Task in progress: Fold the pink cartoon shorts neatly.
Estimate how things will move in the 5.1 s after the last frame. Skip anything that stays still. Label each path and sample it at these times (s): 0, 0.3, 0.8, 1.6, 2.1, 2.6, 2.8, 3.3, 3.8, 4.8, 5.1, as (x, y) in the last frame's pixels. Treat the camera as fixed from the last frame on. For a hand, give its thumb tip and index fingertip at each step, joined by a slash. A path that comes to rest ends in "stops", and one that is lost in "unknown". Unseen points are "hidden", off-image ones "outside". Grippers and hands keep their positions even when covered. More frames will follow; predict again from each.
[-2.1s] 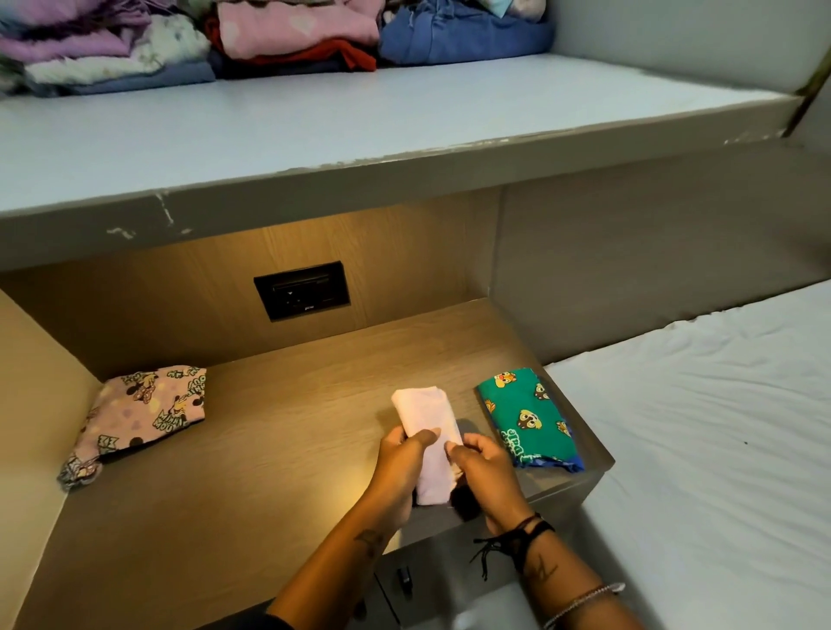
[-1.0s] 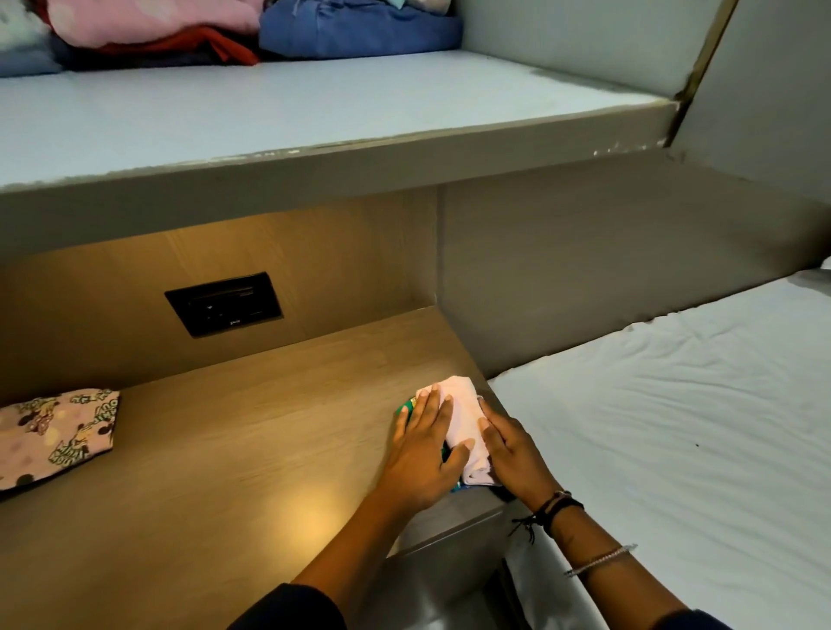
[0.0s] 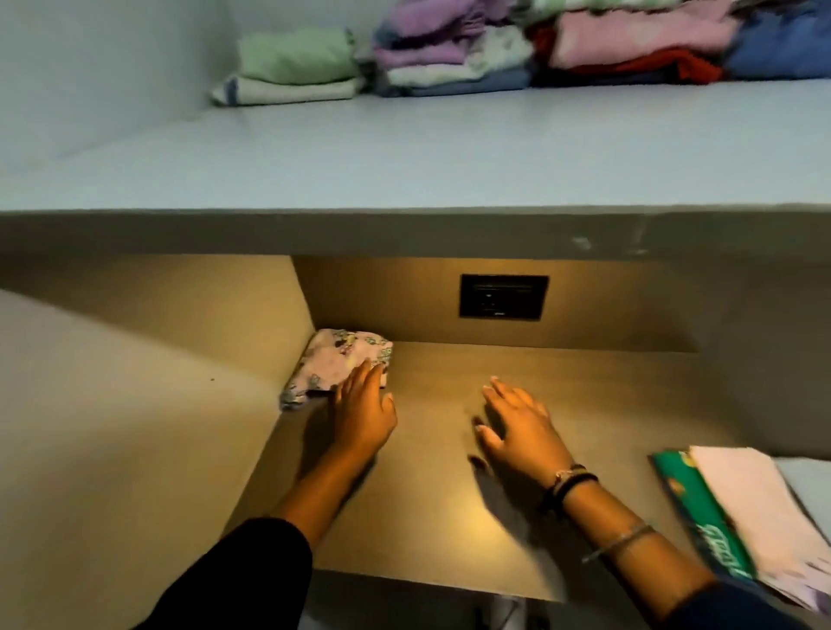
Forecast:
pink cartoon shorts: (338, 362) (345, 355) (359, 361) (483, 511) (474, 508) (480, 498) (477, 504) (534, 492) (555, 516) (529, 527) (523, 536)
left hand: (390, 392)/(381, 361) (326, 399)/(326, 362) (309, 359)/(315, 353) (419, 464)/(418, 459) (422, 453)/(418, 451) (416, 459)/(407, 450) (415, 459)/(410, 447) (503, 400)/(498, 408) (542, 472)/(532, 429) (481, 549)/(507, 520) (473, 568)/(496, 508)
right hand: (481, 426)/(487, 386) (364, 392)/(357, 367) (384, 353)/(385, 356) (524, 449)/(522, 450) (513, 468)/(513, 434) (404, 608)/(427, 535) outside/(420, 580) (552, 524)/(546, 517) (588, 547)/(582, 522) outside/(513, 586) (539, 588)/(528, 545)

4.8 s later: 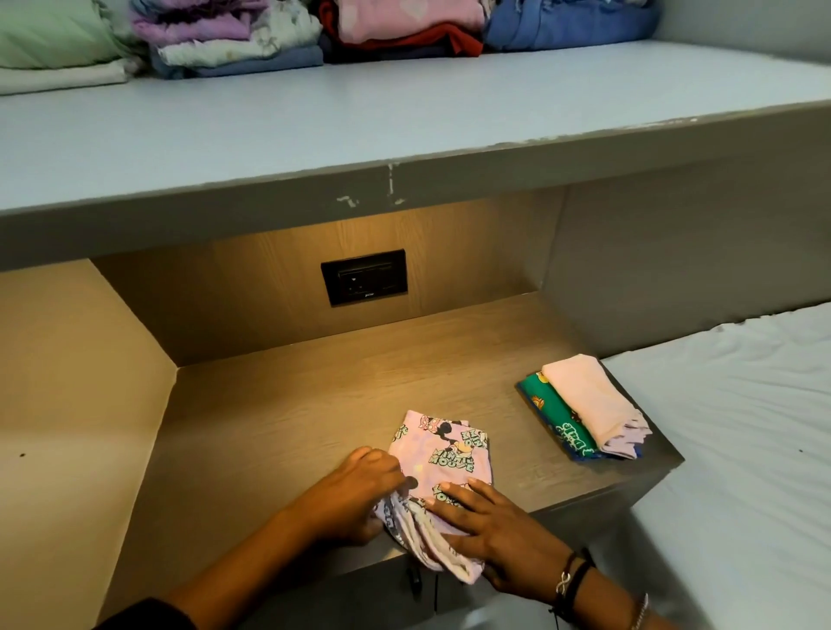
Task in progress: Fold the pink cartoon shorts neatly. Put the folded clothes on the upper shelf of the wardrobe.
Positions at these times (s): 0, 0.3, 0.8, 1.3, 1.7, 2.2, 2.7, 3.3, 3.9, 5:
plain pink T-shirt: (596, 403) (596, 403) (596, 403) (596, 403) (596, 403) (596, 403) hidden hidden hidden (703, 22)
pink cartoon shorts: (439, 481) (434, 490) (435, 451) (436, 455) (430, 464) (461, 457) (582, 403) (581, 421) (641, 557) outside
green printed garment: (558, 416) (558, 416) (558, 416) (558, 416) (558, 416) (558, 416) (558, 416) (546, 419) (515, 504) (682, 41)
left hand: (397, 517)/(415, 481) (391, 537)/(401, 475) (407, 477)/(405, 448) (400, 443)/(392, 438) (401, 468)/(395, 477) (451, 437)/(449, 423) (580, 392)/(556, 378) (588, 401)/(583, 407) (659, 537)/(581, 476) outside
right hand: (471, 571)/(433, 537) (452, 529)/(437, 496) (467, 448)/(460, 441) (472, 452)/(488, 418) (428, 465)/(437, 422) (464, 440)/(463, 439) (587, 378)/(595, 382) (588, 404)/(574, 408) (713, 567)/(650, 504) outside

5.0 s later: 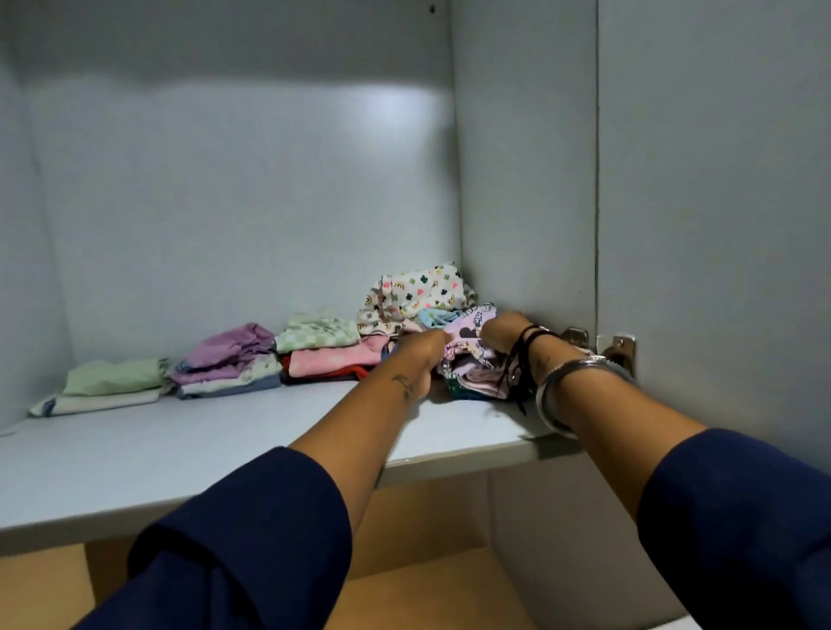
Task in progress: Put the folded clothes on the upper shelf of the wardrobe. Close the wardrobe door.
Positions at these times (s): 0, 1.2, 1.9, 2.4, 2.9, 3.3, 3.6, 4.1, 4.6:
plain pink T-shirt: (480, 378) hidden hidden hidden hidden hidden hidden (507, 403) (507, 403)
pink cartoon shorts: (470, 343) (493, 374) stops
green printed garment: (464, 391) (511, 436) stops
left hand: (452, 342)/(450, 350) (139, 426)/outside unknown
right hand: (482, 324)/(487, 330) (277, 282)/(314, 263) unknown

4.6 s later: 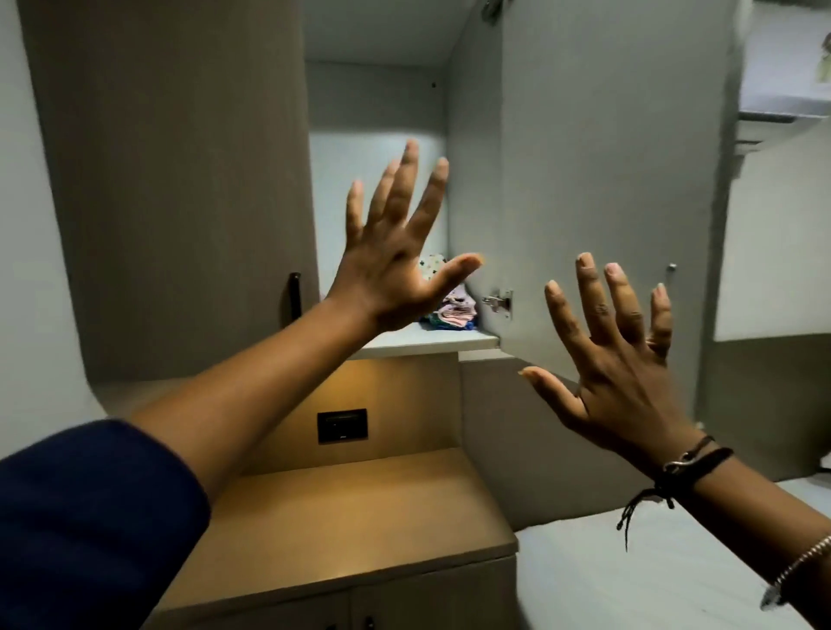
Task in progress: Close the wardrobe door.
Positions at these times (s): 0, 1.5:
wooden wardrobe door with black handle: (610, 188) (434, 228)
left hand: (477, 255)/(442, 166) (368, 242)/(350, 183)
right hand: (527, 364)/(553, 283) (339, 337)/(377, 288)

